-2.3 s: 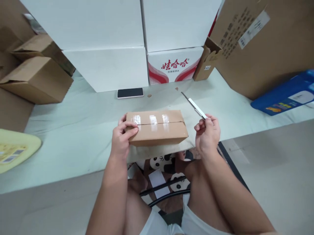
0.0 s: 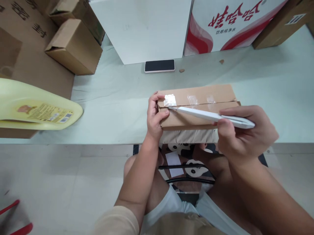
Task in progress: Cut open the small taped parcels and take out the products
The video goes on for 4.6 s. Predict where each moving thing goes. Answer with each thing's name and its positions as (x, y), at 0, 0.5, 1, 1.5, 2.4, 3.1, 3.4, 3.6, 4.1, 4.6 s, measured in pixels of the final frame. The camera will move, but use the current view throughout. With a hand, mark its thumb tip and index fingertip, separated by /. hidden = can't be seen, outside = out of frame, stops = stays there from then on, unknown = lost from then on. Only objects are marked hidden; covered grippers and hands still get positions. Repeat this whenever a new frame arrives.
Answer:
small brown cardboard parcel: (197, 107) (196, 109) (190, 111) (187, 112) (193, 114) (196, 114) (195, 114) (195, 114) (197, 113) (198, 115)
white utility knife: (211, 116) (238, 111) (244, 91) (243, 88) stops
left hand: (166, 111)/(163, 98) (168, 110)/(162, 96) (160, 104)/(156, 101) (139, 101)/(164, 107) (157, 110)/(149, 105) (152, 112)/(145, 110) (151, 111)/(145, 110) (152, 111)/(146, 109) (154, 106)/(149, 106) (156, 114)/(155, 110)
right hand: (216, 118)/(215, 117) (258, 109)/(252, 110) (231, 104)/(234, 95) (235, 122)/(214, 114) (255, 121)/(236, 126) (227, 135)/(212, 129) (225, 135)/(219, 132) (226, 134)/(221, 132) (222, 130)/(215, 126) (221, 136)/(217, 135)

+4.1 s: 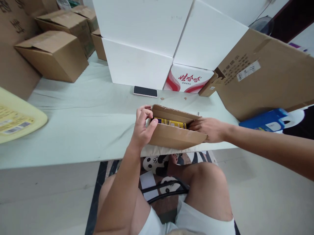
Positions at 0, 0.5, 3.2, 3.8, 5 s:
small brown cardboard parcel: (177, 129) (177, 131) (104, 102) (110, 102) (110, 102)
yellow cartoon-printed product box: (171, 123) (171, 127) hidden (179, 119) (214, 101)
left hand: (155, 120)/(151, 120) (154, 127)/(154, 124) (101, 111)/(79, 119) (176, 133)/(164, 116) (189, 117)/(187, 101)

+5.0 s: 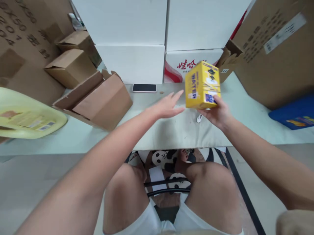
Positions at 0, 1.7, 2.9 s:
yellow cartoon-printed product box: (203, 86) (218, 70) (219, 71)
left hand: (182, 109)/(181, 92) (168, 123)/(171, 116) (153, 142)/(150, 130)
right hand: (211, 93)/(206, 92) (217, 82)/(217, 79) (205, 130)/(206, 127)

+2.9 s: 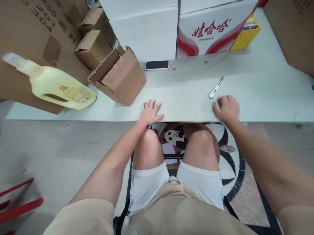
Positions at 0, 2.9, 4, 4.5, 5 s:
small brown cardboard parcel: (119, 77) (263, 50) hidden hidden (251, 22)
left hand: (162, 114)/(160, 104) (170, 100)/(170, 94) (171, 102)/(170, 95) (170, 104)/(169, 97) (173, 105)/(170, 97)
right hand: (215, 103)/(216, 102) (261, 81)/(269, 74) unknown

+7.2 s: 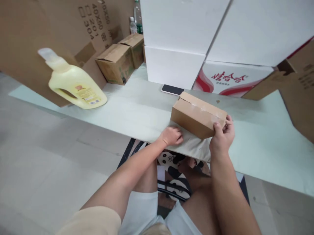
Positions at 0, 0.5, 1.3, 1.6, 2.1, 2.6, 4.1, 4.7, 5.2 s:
white utility knife: (225, 126) (225, 126) (234, 126) (307, 153) (246, 159) (234, 156) (229, 156) (231, 155) (238, 158)
small brown cardboard parcel: (198, 116) (196, 118) (196, 134) (201, 137) (204, 138) stops
left hand: (181, 137)/(178, 138) (172, 120)/(173, 121) (183, 123)/(185, 113) (182, 128)/(187, 116) (190, 129)/(189, 119) stops
right hand: (215, 123)/(220, 123) (221, 125)/(222, 124) (233, 133)/(236, 130) (281, 149)/(293, 138) (227, 151)/(227, 150) (220, 150)/(219, 149) (216, 150)/(216, 149) (220, 149)/(219, 151) (223, 150)/(223, 151)

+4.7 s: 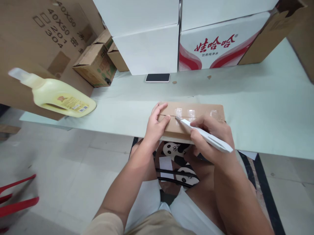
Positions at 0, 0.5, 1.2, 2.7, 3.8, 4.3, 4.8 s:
white utility knife: (205, 134) (212, 137) (205, 134) (233, 141) (228, 113) (227, 107) (238, 103)
left hand: (169, 115)/(168, 105) (169, 115)/(168, 105) (169, 115)/(168, 105) (168, 114)/(162, 101) (168, 109)/(159, 101) (167, 109)/(162, 114) (162, 136)/(159, 135)
right hand: (193, 131)/(193, 133) (197, 131)/(197, 132) (194, 131)/(193, 132) (213, 134)/(213, 136) unknown

